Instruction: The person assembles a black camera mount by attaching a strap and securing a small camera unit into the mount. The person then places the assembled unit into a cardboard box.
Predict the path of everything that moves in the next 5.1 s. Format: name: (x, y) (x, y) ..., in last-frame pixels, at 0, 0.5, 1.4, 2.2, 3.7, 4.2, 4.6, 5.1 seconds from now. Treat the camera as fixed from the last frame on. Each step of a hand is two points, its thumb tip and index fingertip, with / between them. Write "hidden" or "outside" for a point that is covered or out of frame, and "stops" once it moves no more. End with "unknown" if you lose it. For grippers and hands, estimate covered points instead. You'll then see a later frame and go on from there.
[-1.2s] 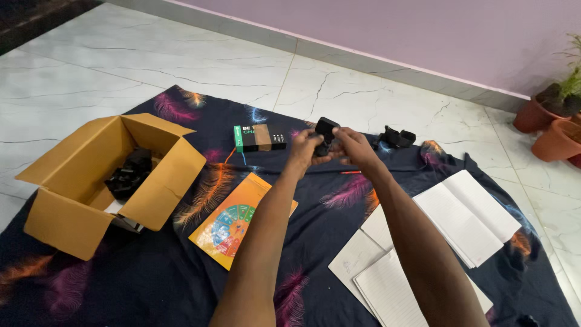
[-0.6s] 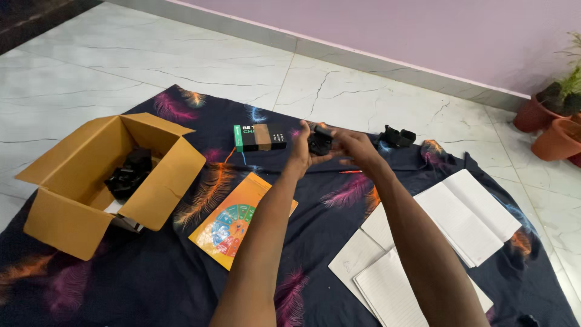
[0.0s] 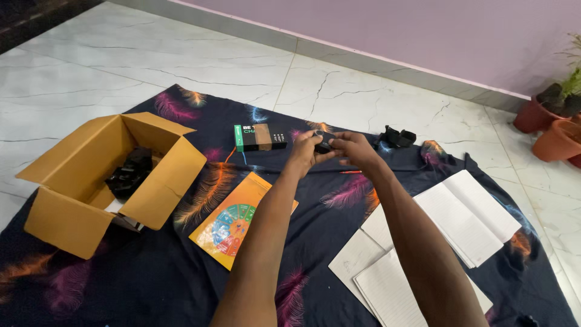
small black action camera: (324, 142) (324, 140) (327, 141) (317, 131) (231, 124) (181, 130) (163, 143) hidden
left hand: (321, 135)/(328, 134) (316, 129)/(325, 129) (324, 132)/(326, 135) (319, 135)/(310, 129) (233, 131)/(222, 117) (181, 137)/(168, 126) (164, 150)/(150, 141) (164, 151)/(149, 144)
right hand: (332, 141)/(332, 140) (334, 139)/(332, 138) (338, 134)/(337, 140) (330, 135)/(329, 132) (243, 137)/(240, 125) (197, 155)/(195, 129) (172, 168)/(179, 138) (184, 177)/(185, 144)

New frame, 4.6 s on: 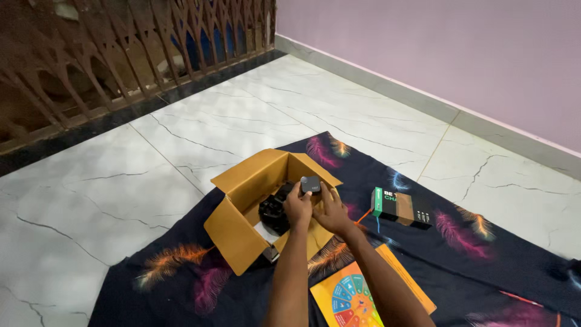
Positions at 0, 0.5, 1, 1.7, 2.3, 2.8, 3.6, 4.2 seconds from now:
left hand: (311, 192)/(301, 181) (309, 192)/(298, 182) (347, 205)/(346, 190) (384, 241)/(389, 217) (392, 249)/(396, 225) (384, 245)/(400, 224) (383, 237)/(392, 215) (385, 235)/(391, 218)
right hand: (310, 210)/(323, 183) (315, 220)/(325, 190) (348, 222)/(350, 193) (383, 246)/(396, 217) (391, 251)/(403, 225) (391, 251)/(407, 221) (392, 253)/(400, 217) (391, 257)/(404, 217)

